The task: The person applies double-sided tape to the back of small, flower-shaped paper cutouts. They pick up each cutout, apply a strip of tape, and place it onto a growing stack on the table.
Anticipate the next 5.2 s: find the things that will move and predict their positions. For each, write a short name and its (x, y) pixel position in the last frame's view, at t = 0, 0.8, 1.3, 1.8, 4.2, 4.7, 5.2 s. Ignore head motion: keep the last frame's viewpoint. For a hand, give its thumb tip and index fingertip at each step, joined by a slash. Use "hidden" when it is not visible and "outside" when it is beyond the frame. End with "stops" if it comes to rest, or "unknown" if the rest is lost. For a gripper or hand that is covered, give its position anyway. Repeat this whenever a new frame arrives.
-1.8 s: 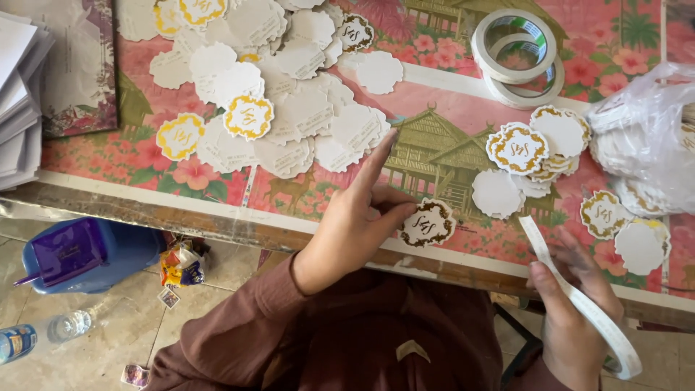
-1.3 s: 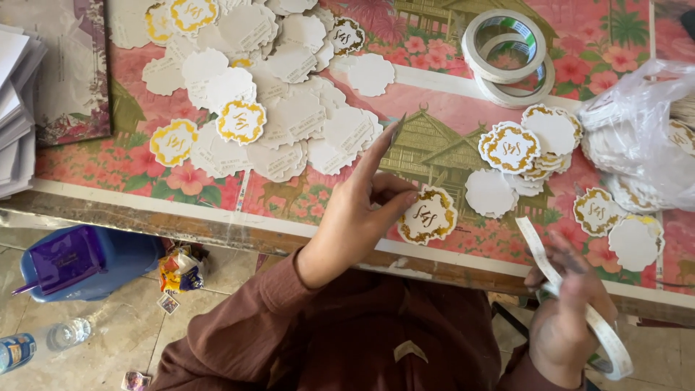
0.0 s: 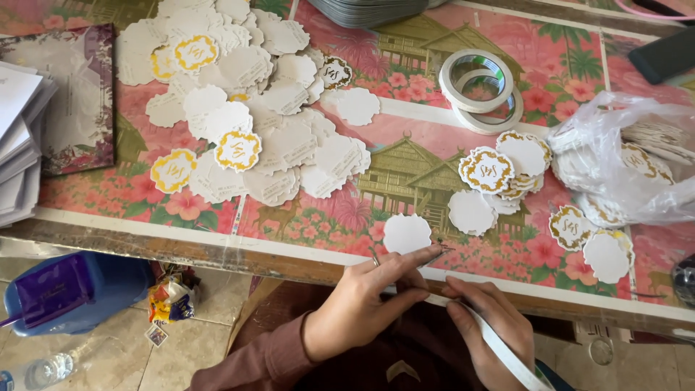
white double-sided tape roll: (510, 358) (557, 354) (545, 351) (512, 349) hidden hidden hidden
flower-shaped paper cutout with gold monogram: (407, 235) (408, 247) (403, 278) (439, 291) (421, 283) (424, 288) (431, 256)
left hand: (425, 291)/(435, 248) (406, 295)/(431, 268) (405, 265)/(398, 210) (434, 303)/(434, 234) (404, 270)/(410, 213) (411, 269)/(415, 209) (412, 253)/(393, 182)
right hand: (451, 306)/(449, 281) (508, 294)/(512, 273) (491, 301)/(491, 274) (452, 297)/(454, 299) outside unknown

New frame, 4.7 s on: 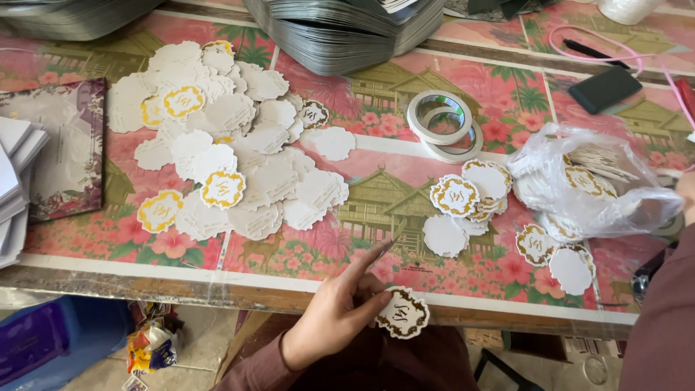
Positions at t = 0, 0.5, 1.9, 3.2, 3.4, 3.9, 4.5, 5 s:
white double-sided tape roll: hidden hidden (499, 313) (526, 360) (531, 369) (491, 367) (497, 368) (530, 365)
flower-shaped paper cutout with gold monogram: (402, 313) (405, 281) (414, 270) (394, 277) stops
left hand: (389, 295)/(389, 237) (389, 280)/(367, 213) (387, 262)/(371, 202) (377, 285)/(409, 263) (376, 287)/(404, 259) (392, 306)/(379, 239) (408, 307)/(404, 260) (354, 280)/(312, 222)

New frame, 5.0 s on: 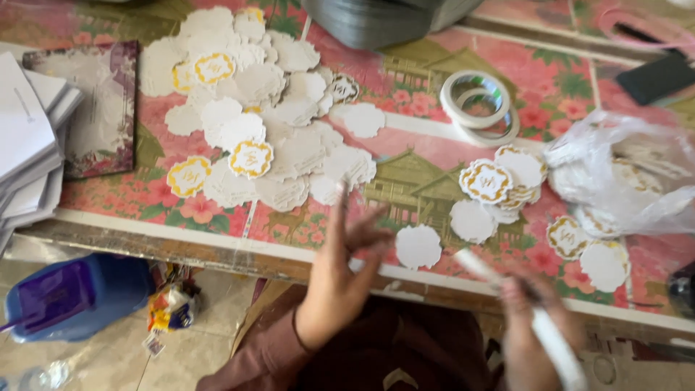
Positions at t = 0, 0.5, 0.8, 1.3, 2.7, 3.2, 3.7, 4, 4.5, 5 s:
white double-sided tape roll: (556, 348) (517, 286) (515, 275) (517, 303) (549, 297) (579, 291) (598, 284) (601, 288) (603, 283) (571, 283)
flower-shaped paper cutout with gold monogram: (418, 247) (413, 245) (414, 243) (417, 244) (338, 163) (340, 155) stops
flower-shaped paper cutout with gold monogram: hidden hidden hidden hidden (532, 194) (527, 203) (536, 201) (541, 203) (536, 221) (517, 223)
left hand: (382, 252)/(344, 190) (375, 268)/(393, 238) (384, 270)/(412, 244) (444, 302)/(429, 253) (332, 193)/(340, 151) (421, 233)/(430, 180) (487, 227)/(497, 171) (482, 234)/(509, 172) (485, 280)/(532, 236) (505, 239)/(487, 163)
right hand: (508, 283)/(513, 269) (454, 254)/(453, 230) (446, 250)/(442, 224) (453, 254)/(460, 241) (505, 237)/(507, 234) (530, 231)/(538, 236) (555, 222)/(553, 227) (556, 224)/(556, 229) (562, 228)/(568, 232) (538, 229)/(537, 240)

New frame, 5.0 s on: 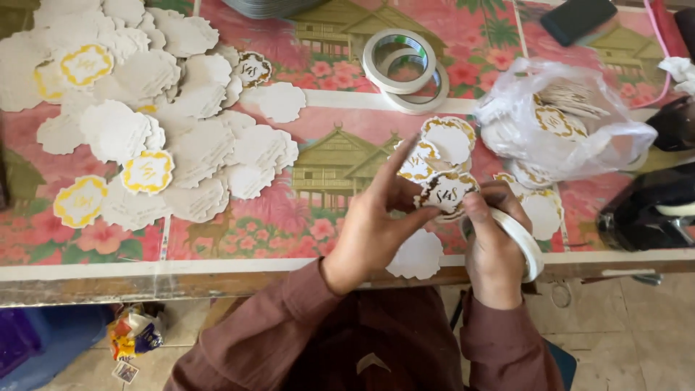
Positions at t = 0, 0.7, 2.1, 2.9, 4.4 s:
white double-sided tape roll: (505, 244) (527, 265) (469, 270) (456, 283) (452, 276)
flower-shaped paper cutout with gold monogram: hidden hidden hidden (338, 204) (315, 241)
left hand: (437, 213)/(408, 135) (314, 208)/(307, 206) (378, 222)/(389, 151) (335, 200)/(334, 142) (294, 263)/(296, 227)
right hand: (469, 195)/(471, 205) (482, 203)/(486, 186) (406, 224)/(409, 195) (410, 235)/(407, 226) (392, 239)/(391, 216)

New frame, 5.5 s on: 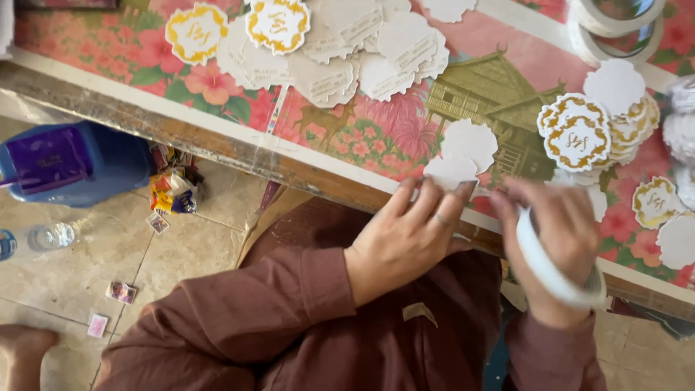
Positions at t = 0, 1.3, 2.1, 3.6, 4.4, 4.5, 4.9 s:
white double-sided tape roll: (559, 263) (559, 304) (535, 278) (521, 339) (614, 343) (625, 339) (671, 301)
flower-shaped paper cutout with gold monogram: (450, 177) (359, 83) (359, 83) (359, 83) hidden hidden hidden
flower-shaped paper cutout with gold monogram: (469, 144) (463, 232) (466, 195) (465, 189) (367, 88) (382, 101) (390, 105)
flower-shaped paper cutout with gold monogram: hidden (581, 204) (581, 204) (581, 204) (547, 237) (548, 232) (636, 209)
flower-shaped paper cutout with gold monogram: hidden hidden hidden hidden (573, 237) (577, 230) (593, 223)
left hand: (474, 241)/(470, 182) (449, 242)/(463, 167) (443, 204)/(478, 175) (463, 236)/(479, 199) (352, 60)/(398, 33) (365, 85)/(394, 39) (433, 143)/(464, 93)
right hand: (493, 198)/(494, 196) (495, 243)/(502, 236) (472, 221)/(486, 205) (482, 257)/(478, 248) (550, 270)/(560, 254) (567, 263)/(577, 252) (662, 229)/(656, 228)

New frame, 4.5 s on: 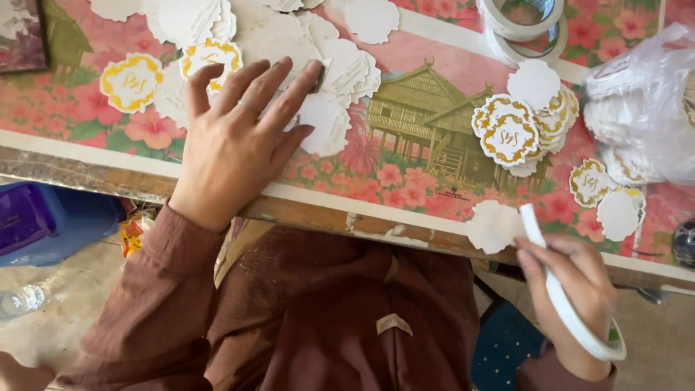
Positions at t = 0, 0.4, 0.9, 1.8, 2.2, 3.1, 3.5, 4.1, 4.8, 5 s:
white double-sided tape roll: (583, 317) (616, 275) (550, 267) (515, 256) (541, 262) (575, 323) (565, 282) (584, 290) (533, 265) (547, 268)
flower-shaped paper cutout with gold monogram: (500, 226) (571, 194) (475, 203) (410, 191) (415, 189) (314, 56) (296, 65) stops
flower-shaped paper cutout with gold monogram: (486, 228) (494, 222) (494, 222) (494, 222) (503, 226) (516, 233) (538, 211) (430, 210) (422, 201) (438, 198)
left hand: (301, 111)/(317, 68) (373, 158)/(384, 111) (454, 217)/(451, 130) (386, 211)/(430, 188) (403, 218)/(436, 190) (298, 98)/(313, 52) (425, 182)/(408, 88) (417, 200)/(473, 210) (403, 231)/(451, 227) (414, 238)/(454, 216)
right hand: (523, 252)/(530, 240) (597, 209)/(594, 208) (501, 215)/(499, 207) (445, 213)/(440, 188) (468, 204)/(475, 184) (520, 259)/(525, 246) (554, 220)/(548, 212) (542, 226)/(554, 207) (464, 222)/(458, 192) (479, 216)/(487, 199)

